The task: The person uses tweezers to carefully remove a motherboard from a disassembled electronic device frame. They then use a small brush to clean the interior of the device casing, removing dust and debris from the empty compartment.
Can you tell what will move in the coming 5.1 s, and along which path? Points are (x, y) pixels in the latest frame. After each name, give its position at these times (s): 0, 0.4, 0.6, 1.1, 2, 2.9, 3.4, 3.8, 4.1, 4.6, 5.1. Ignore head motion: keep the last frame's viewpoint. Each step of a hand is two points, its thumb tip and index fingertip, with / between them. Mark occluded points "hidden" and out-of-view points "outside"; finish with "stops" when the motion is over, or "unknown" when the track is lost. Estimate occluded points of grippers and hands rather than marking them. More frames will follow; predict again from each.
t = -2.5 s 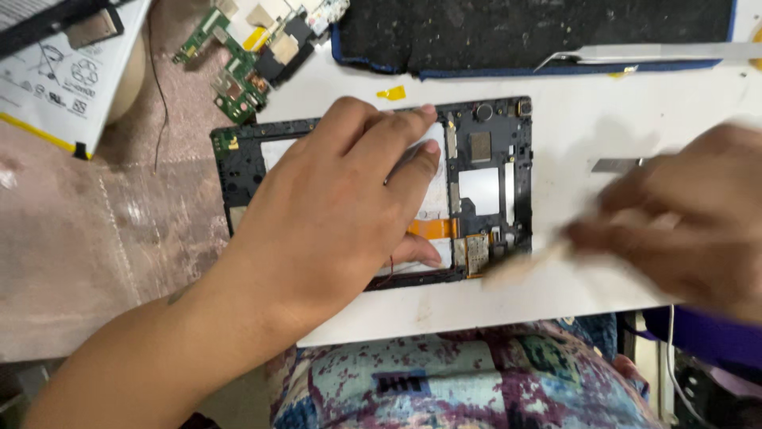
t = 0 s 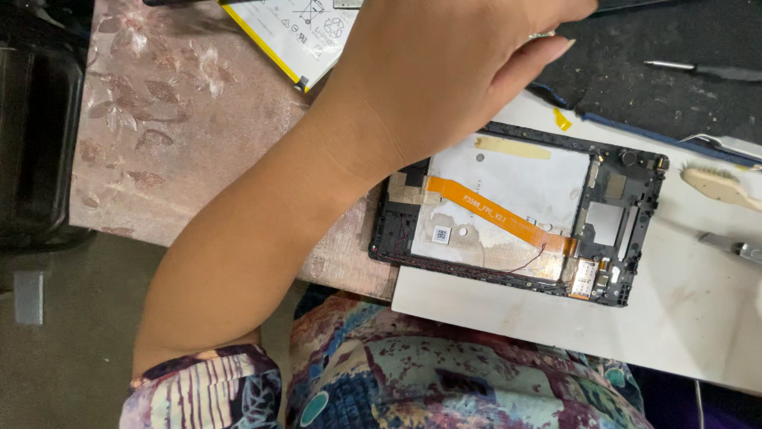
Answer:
black tablet frame with orange ribbon cable: (514, 212) (514, 212) (514, 212) (514, 212) (518, 206) (599, 218) (605, 232) (602, 230) (595, 234) (600, 252) (587, 260)
wooden toothbrush: (738, 197) (732, 209) (739, 211) (741, 169) stops
left hand: (546, 45)/(567, 8) (526, 89)/(535, 67) (527, 133)/(538, 101) (544, 50)/(531, 29) (544, 37)/(534, 13) (591, 56)/(519, 119) (612, 66)/(527, 136) (561, 183)/(540, 131) (550, 189)/(541, 126) (592, 165)/(551, 162) (554, 160)/(554, 162)

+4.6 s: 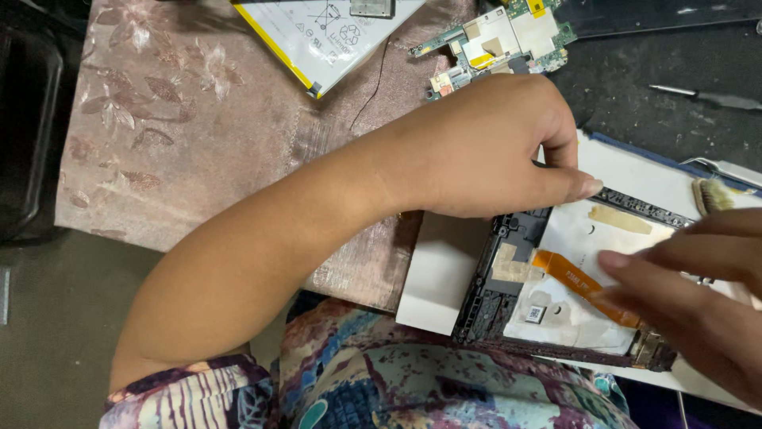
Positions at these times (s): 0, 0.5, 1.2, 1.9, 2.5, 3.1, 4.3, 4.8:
black tablet frame with orange ribbon cable: (592, 274) (576, 280) (578, 277) (606, 296) (673, 122) (624, 111) (625, 129) (626, 134)
wooden toothbrush: (712, 200) (712, 200) (712, 200) (712, 200) outside outside outside outside
metal craft knife: (686, 257) (686, 257) (686, 257) (686, 257) outside outside outside (704, 232)
left hand: (586, 192)/(546, 186) (549, 185)/(548, 186) (578, 193)/(552, 187) (572, 248)/(551, 216) (562, 157)/(566, 107) (562, 203)/(571, 102) (561, 219)/(578, 152) (559, 223)/(575, 159)
right hand: (609, 313)/(597, 259) (575, 285)/(496, 241) (581, 297)/(516, 254) (743, 261)/(761, 252) (732, 259)/(723, 232) outside (744, 241)/(744, 227) (673, 265)/(643, 234)

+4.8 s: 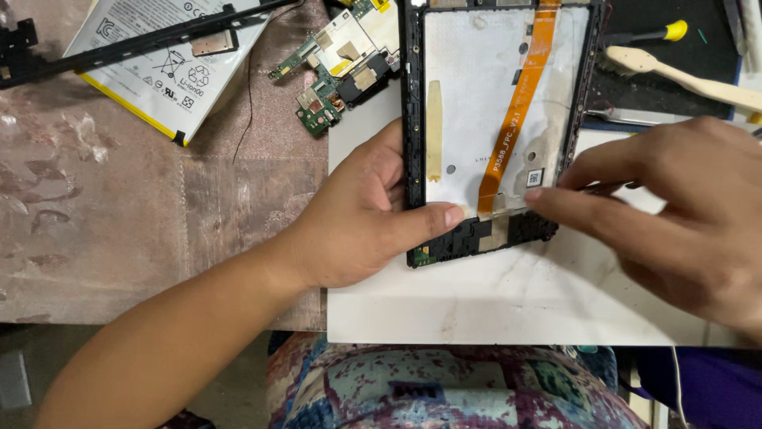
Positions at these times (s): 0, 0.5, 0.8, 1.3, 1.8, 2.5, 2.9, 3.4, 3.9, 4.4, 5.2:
black tablet frame with orange ribbon cable: (500, 107) (504, 117) (506, 120) (515, 126) (514, 125) (524, 126) (534, 124) (528, 126) (506, 117) (510, 114) (498, 85)
metal craft knife: (619, 186) (625, 186) (611, 184) (567, 185) (595, 186) (584, 209) (612, 212) (613, 204) (632, 216) (608, 209) hidden
small strip of beige tape: (506, 209) (506, 209) (506, 209) (506, 209) (501, 222) (505, 230) (511, 244) (511, 249) (511, 242) (518, 242) (639, 265)
left hand: (459, 214)/(467, 141) (460, 225)/(469, 156) (458, 229)/(469, 160) (462, 233)/(473, 156) (458, 233)/(473, 163) (460, 232)/(475, 162) (461, 230)/(474, 162) (459, 231)/(476, 161) (459, 227)/(468, 156) (462, 228)/(470, 158) (441, 206)/(442, 135)
right hand: (596, 226)/(554, 203) (546, 213)/(549, 191) (545, 206)/(541, 184) (542, 220)/(525, 196) (520, 227)/(525, 201) (541, 249)/(555, 236) (555, 272)/(562, 256) (556, 274)/(558, 247) (539, 273)/(522, 242) (544, 250)/(531, 230) (656, 274)/(651, 258)

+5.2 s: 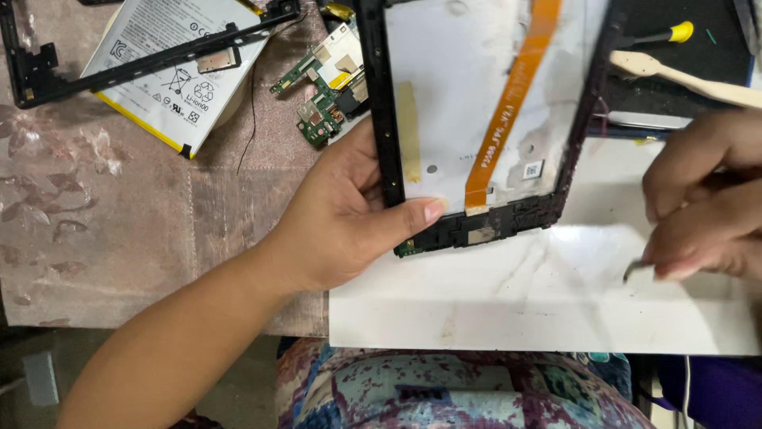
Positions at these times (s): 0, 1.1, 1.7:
black tablet frame with orange ribbon cable: (488, 95) (467, 110) (471, 112)
metal craft knife: hidden (632, 262) (600, 245)
right hand: (659, 278)/(654, 261) (521, 282)/(508, 252) (493, 264)/(488, 223)

